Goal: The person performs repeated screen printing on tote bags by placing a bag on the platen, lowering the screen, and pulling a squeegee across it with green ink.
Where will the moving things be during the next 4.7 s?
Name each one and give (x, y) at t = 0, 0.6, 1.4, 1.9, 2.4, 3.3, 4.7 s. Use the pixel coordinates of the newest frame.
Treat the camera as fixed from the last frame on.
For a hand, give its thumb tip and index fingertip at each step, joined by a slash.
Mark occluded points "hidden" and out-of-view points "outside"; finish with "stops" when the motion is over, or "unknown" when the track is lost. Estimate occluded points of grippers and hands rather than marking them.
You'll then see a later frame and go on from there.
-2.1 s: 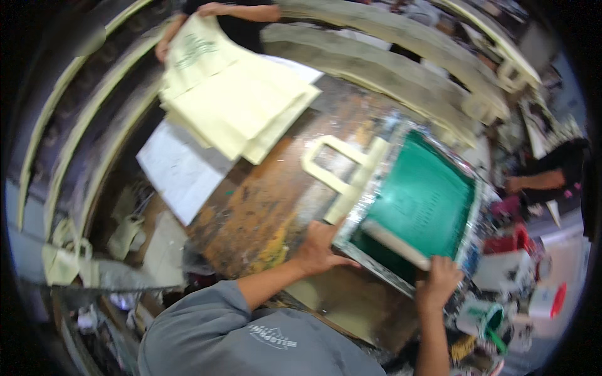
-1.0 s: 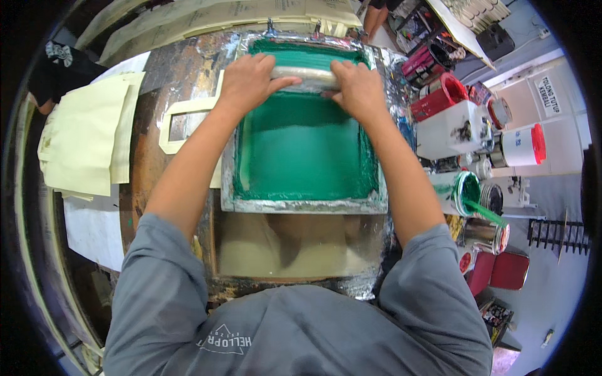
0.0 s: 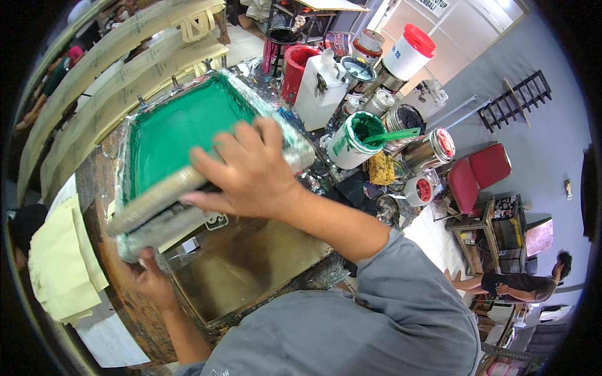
screen printing frame with green ink: (198, 150) (112, 118) (142, 108) (130, 111) (132, 125) (188, 167) (197, 167)
wooden-handled squeegee: (179, 188) (95, 78) (128, 66) (113, 70) (108, 98) (196, 184) (200, 176)
cream tote bag: (61, 263) (61, 263) (61, 263) (64, 261) (181, 174) (138, 210) (138, 210)
left hand: (151, 248)/(126, 239) (108, 213)/(100, 212) (91, 264)/(77, 263) (94, 231)/(96, 231) (261, 207)/(231, 170) (199, 251)/(157, 233) (199, 185)/(173, 192)
right hand: (194, 196)/(201, 158) (116, 47)/(171, 34) (153, 42)/(180, 17) (138, 51)/(175, 21) (112, 63)/(167, 50) (236, 186)/(225, 156) (229, 175)/(215, 157)

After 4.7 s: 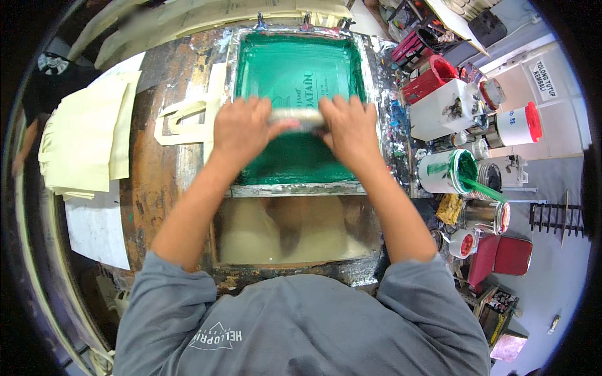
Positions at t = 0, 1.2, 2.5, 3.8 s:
screen printing frame with green ink: (301, 108) outside (260, 13) (254, 22)
wooden-handled squeegee: (297, 118) outside outside outside
cream tote bag: (209, 118) (273, 102) (71, 161) (71, 161)
cream tote bag: (80, 136) (80, 136) (107, 111) (207, 112)
left hand: (293, 126)/(261, 118) (199, 118)/(189, 115) (108, 123)/(105, 123) (262, 98)/(263, 98)
right hand: (325, 133)/(323, 108) outside outside outside

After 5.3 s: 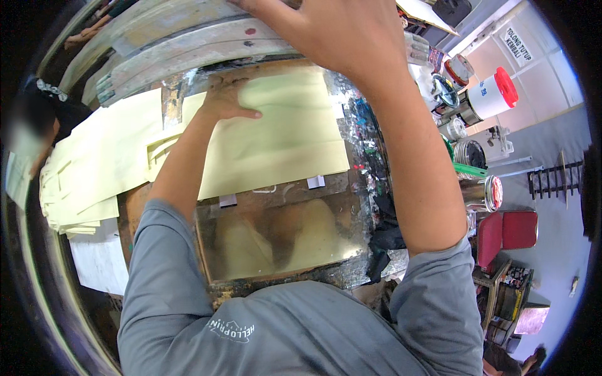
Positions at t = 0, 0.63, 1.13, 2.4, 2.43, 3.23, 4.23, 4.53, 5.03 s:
screen printing frame with green ink: (221, 55) (241, 135) (253, 125) (249, 126) (249, 126) (249, 126) (219, 50) (242, 45) (218, 53)
wooden-handled squeegee: (202, 19) (253, 110) (264, 158) (264, 96) (264, 102) (269, 179) (229, 12) (234, 5) (205, 17)
cream tote bag: (263, 122) (184, 148) (184, 148) (184, 148) (184, 148) (184, 148) (232, 120) (134, 138) (33, 178)
cream tote bag: (277, 167) (277, 167) (277, 167) (277, 167) (277, 167) (277, 167) (277, 167) (277, 167) (260, 133)
left hand: (257, 117)/(250, 75) (226, 190)/(193, 159) (244, 217)/(199, 189) (261, 103)/(228, 100) (261, 108)/(228, 105) (232, 216)/(202, 189) (138, 130)/(140, 139) (74, 189)/(69, 199) (311, 215)/(295, 173)
right hand: outside/(305, 4) (301, 130)/(306, 96) (297, 163)/(299, 147) (288, 106)/(287, 84) (289, 112)/(288, 89) (281, 192)/(302, 171) (252, 6)/(311, 9) (240, 3)/outside outside/(318, 13)

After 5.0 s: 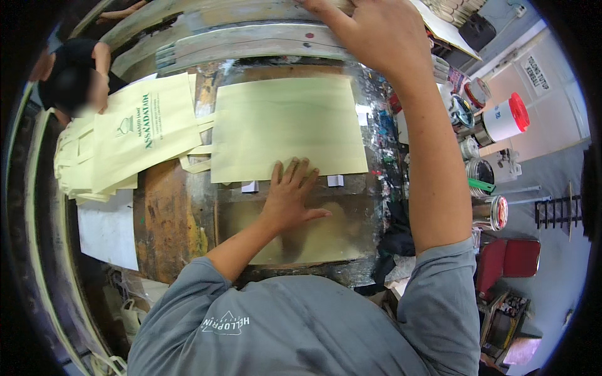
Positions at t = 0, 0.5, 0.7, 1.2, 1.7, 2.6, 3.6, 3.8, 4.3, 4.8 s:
screen printing frame with green ink: (268, 45) (275, 96) (292, 113) (292, 117) (294, 117) (294, 117) (273, 83) (275, 65) (282, 52) (282, 41)
wooden-handled squeegee: (263, 11) (281, 78) (293, 120) (289, 133) (290, 62) (296, 161) (286, 49) (282, 28) (290, 13) outside
cream tote bag: (287, 128) (215, 132) (215, 132) (215, 132) (215, 132) (215, 132) (287, 136) (286, 126) (135, 139) (96, 195)
left hand: (325, 212)/(315, 170) (238, 135)/(213, 105) (254, 187)/(224, 156) (259, 207)/(222, 171) (256, 163)/(224, 125) (291, 169)/(263, 158) (237, 160)/(203, 150) (229, 147)/(218, 146) (83, 187)/(83, 188) (166, 177)/(166, 145)
right hand: outside/(359, 25) (316, 97)/(342, 69) (328, 139)/(337, 111) (318, 142)/(321, 127) (316, 75)/(317, 55) (324, 172)/(324, 152) (311, 61)/(349, 45) (312, 35)/(349, 27) (321, 17)/(354, 15) (324, 2)/(357, 2)

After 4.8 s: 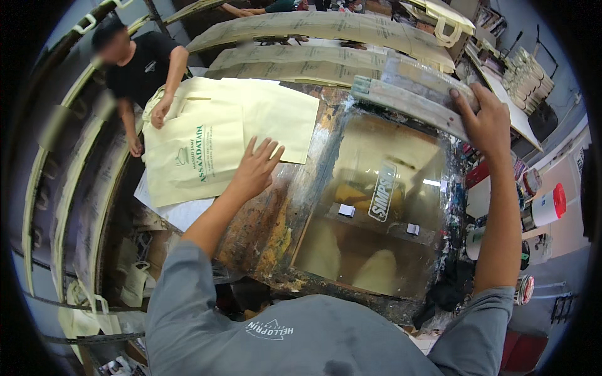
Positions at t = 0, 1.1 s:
cream tote bag: (273, 122) (395, 172)
left hand: (268, 174)/(281, 148) (408, 249)/(409, 211)
right hand: (455, 93)/(470, 97) (444, 86)/(465, 108)

